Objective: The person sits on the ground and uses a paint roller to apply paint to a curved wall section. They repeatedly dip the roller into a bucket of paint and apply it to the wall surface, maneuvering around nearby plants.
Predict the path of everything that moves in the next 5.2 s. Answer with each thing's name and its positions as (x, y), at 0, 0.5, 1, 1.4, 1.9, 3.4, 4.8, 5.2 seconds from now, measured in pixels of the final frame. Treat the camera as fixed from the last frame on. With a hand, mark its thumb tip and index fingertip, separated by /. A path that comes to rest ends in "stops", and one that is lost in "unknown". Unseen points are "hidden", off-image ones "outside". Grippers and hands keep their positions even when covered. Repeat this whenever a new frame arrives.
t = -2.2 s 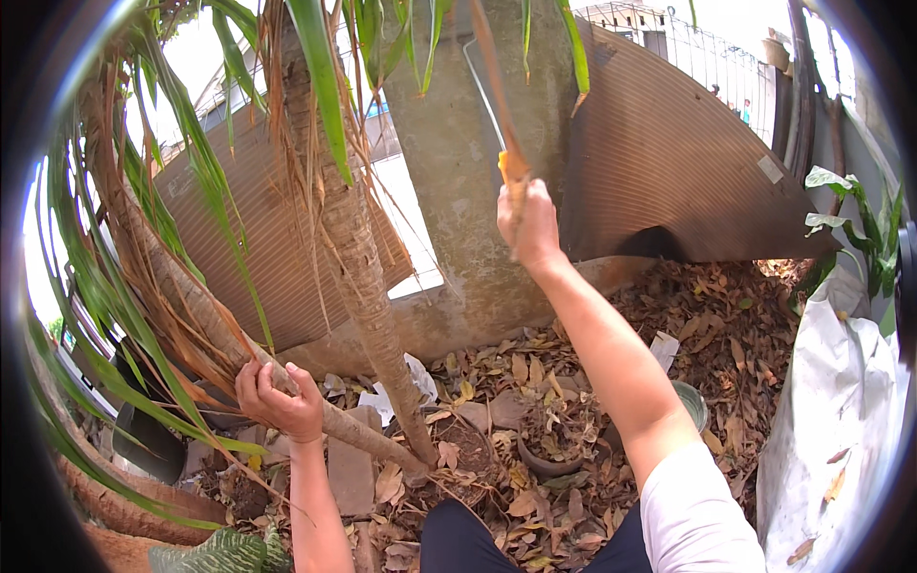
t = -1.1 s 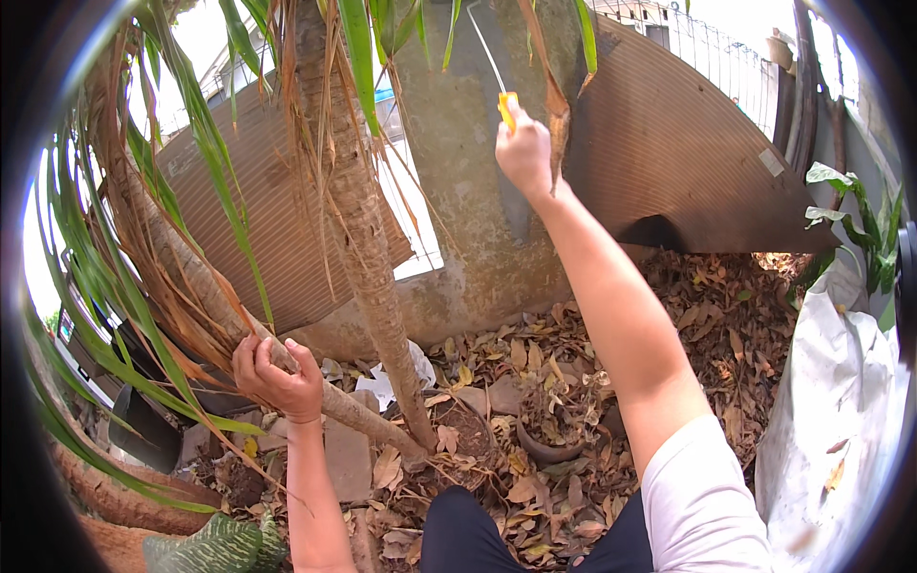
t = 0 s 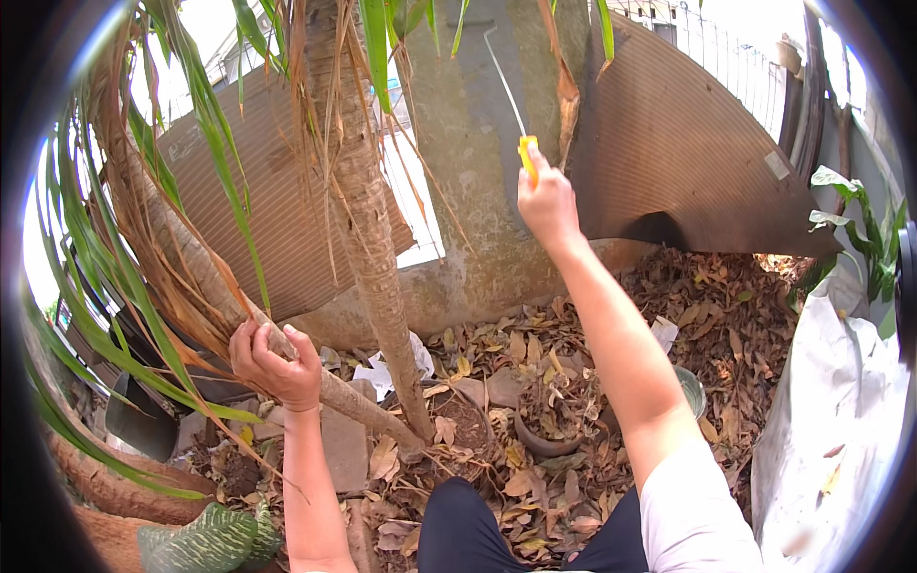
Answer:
paint roller with yellow handle: (524, 138) (533, 264) (537, 175) (541, 302) (546, 262) (535, 295) (545, 298) (650, 281)
left hand: (284, 328)/(264, 324) (283, 327)/(263, 325) (282, 327)/(263, 324) (281, 329)/(264, 326) (282, 328)/(264, 325) (282, 328)/(262, 326) (280, 328)/(259, 326) (314, 361)/(291, 361)
right hand: (523, 178)/(533, 152) (532, 296)/(541, 268) (536, 214)/(544, 187) (539, 333)/(547, 308) (551, 289)/(557, 272) (533, 328)/(540, 304) (548, 326)/(553, 310) (653, 318)/(662, 289)

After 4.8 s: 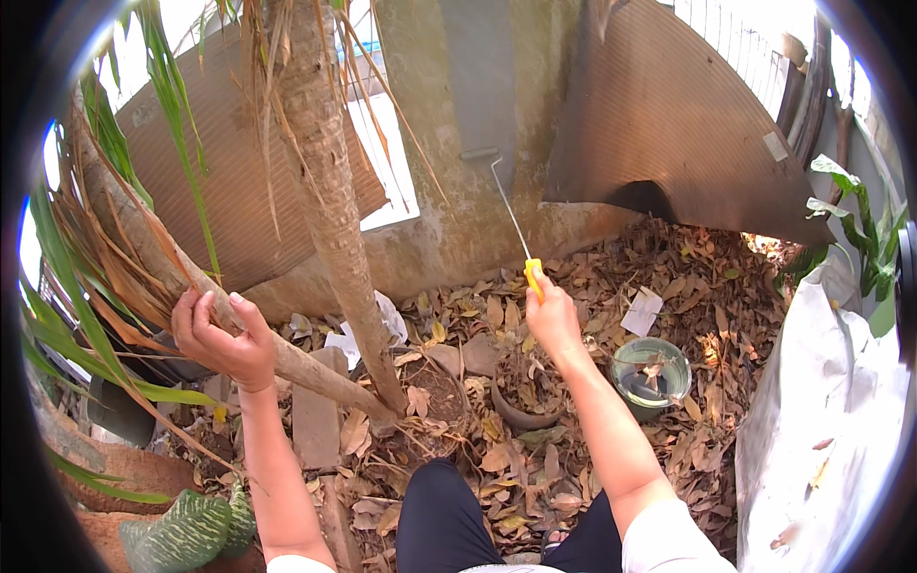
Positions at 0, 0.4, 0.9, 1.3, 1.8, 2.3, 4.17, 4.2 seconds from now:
paint roller with yellow handle: (530, 259) (650, 246) (831, 313) (765, 401) (717, 401) (719, 401) (751, 422) (754, 425)
left hand: (229, 293)/(206, 292) (263, 330)/(238, 332) (592, 470)/(592, 465) (584, 484)/(583, 475) (575, 481)/(572, 470) stops
right hand: (532, 290)/(538, 273) (651, 287)/(662, 256) (843, 331)/(845, 313) (785, 412)/(781, 400) (733, 413)/(732, 403) (737, 412)/(735, 401) (766, 441)/(767, 426) (770, 442)/(772, 427)

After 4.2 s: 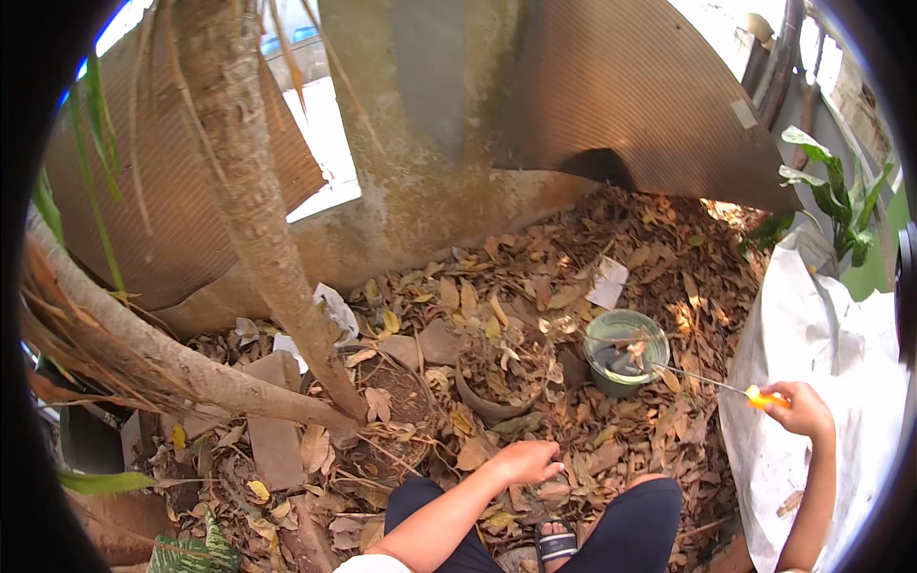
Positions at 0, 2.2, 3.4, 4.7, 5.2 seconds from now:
paint roller with yellow handle: (748, 394) outside (410, 45) (425, 205) (436, 242)
left hand: (563, 466)/(551, 456) (439, 467)/(434, 469) (448, 464)/(444, 465) (544, 485)/(522, 485) (539, 487)/(518, 487)
right hand: (768, 410)/(766, 394) (406, 40)/(428, 13) (406, 96)/(419, 60) (424, 249)/(434, 211) (435, 286)/(443, 247)

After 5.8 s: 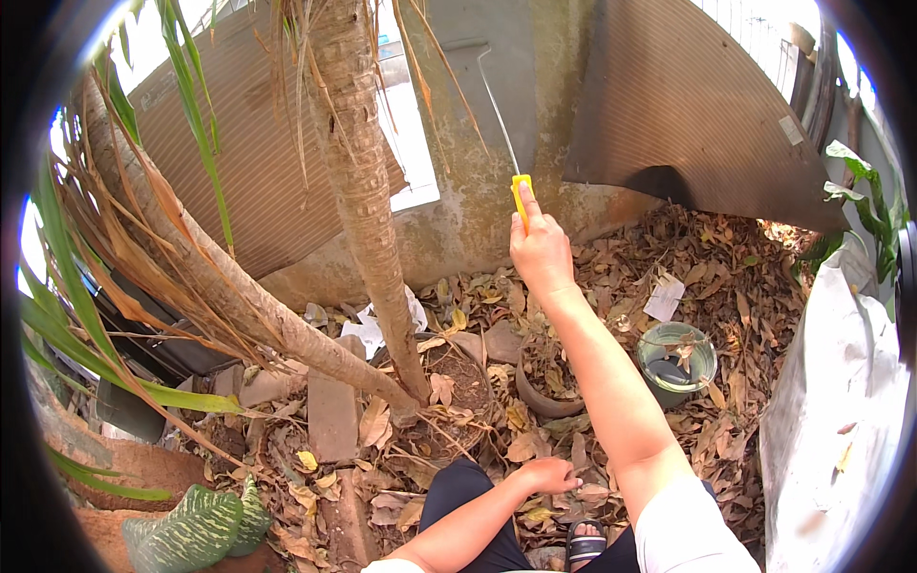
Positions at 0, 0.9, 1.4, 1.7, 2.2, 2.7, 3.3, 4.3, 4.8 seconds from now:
paint roller with yellow handle: (519, 176) (520, 204) (521, 246) (518, 184) (522, 226) (504, 71) (529, 201) (539, 200) (529, 4)
right hand: (517, 225)/(528, 190) (517, 248)/(526, 215) (519, 283)/(527, 254) (513, 232)/(523, 199) (515, 267)/(526, 236) (506, 117)/(516, 88) (528, 240)/(538, 208) (537, 235)/(547, 204) (525, 30)/(533, 12)

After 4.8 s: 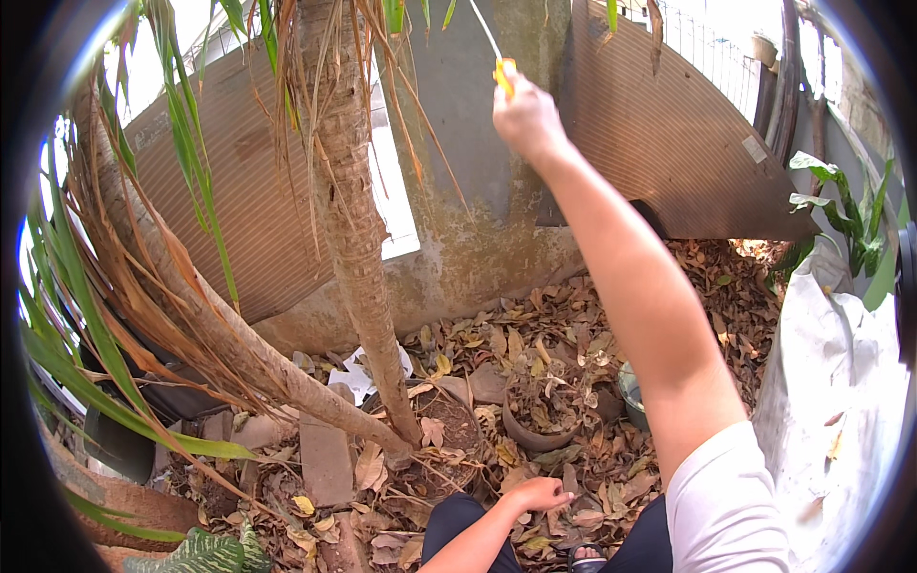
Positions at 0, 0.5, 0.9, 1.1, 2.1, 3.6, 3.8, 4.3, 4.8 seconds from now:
paint roller with yellow handle: (502, 62) (530, 216) (548, 280) (595, 269) (760, 370) (730, 384) (740, 389) (781, 391) (801, 307)
left hand: (574, 495)/(554, 497) (580, 503)/(562, 502) (577, 508)/(557, 506) (576, 509)/(556, 507) (589, 517)/(571, 510) (580, 500)/(568, 501) (565, 520)/(557, 519) (503, 566)/(494, 567) outside
right hand: (499, 89)/(506, 69) (528, 254)/(534, 221) (552, 311)/(558, 284) (598, 302)/(610, 273) (785, 371)/(782, 361) (750, 392)/(745, 383) (756, 401)/(751, 391) (792, 414)/(792, 397) (819, 341)/(815, 322)

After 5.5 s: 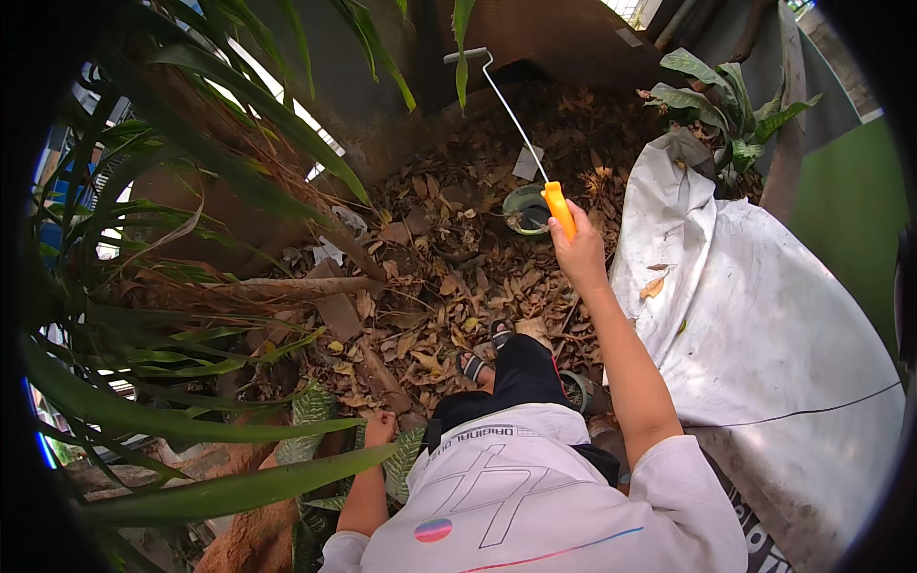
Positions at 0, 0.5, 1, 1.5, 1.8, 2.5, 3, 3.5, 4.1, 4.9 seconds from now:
paint roller with yellow handle: (549, 185) (548, 155) (472, 69) (429, 24) (419, 14) (439, 73) (424, 58) (421, 44) (446, 96) (441, 106)
left hand: (392, 412)/(390, 417) (399, 404)/(399, 410) (428, 407)/(429, 413) (436, 349)/(434, 356) (445, 370)/(444, 378) (454, 378)/(455, 385) (454, 380)/(453, 387) (455, 373)/(455, 379) (458, 373)/(457, 380) (463, 376)/(461, 385)
right hand: (554, 219)/(569, 201) (550, 192)/(565, 175) (485, 99)/(496, 76) (439, 56)/(450, 29) (430, 45)/(443, 19) (448, 103)/(453, 72) (429, 92)/(438, 59) (427, 80)/(437, 47) (451, 123)/(457, 95) (447, 130)/(452, 105)

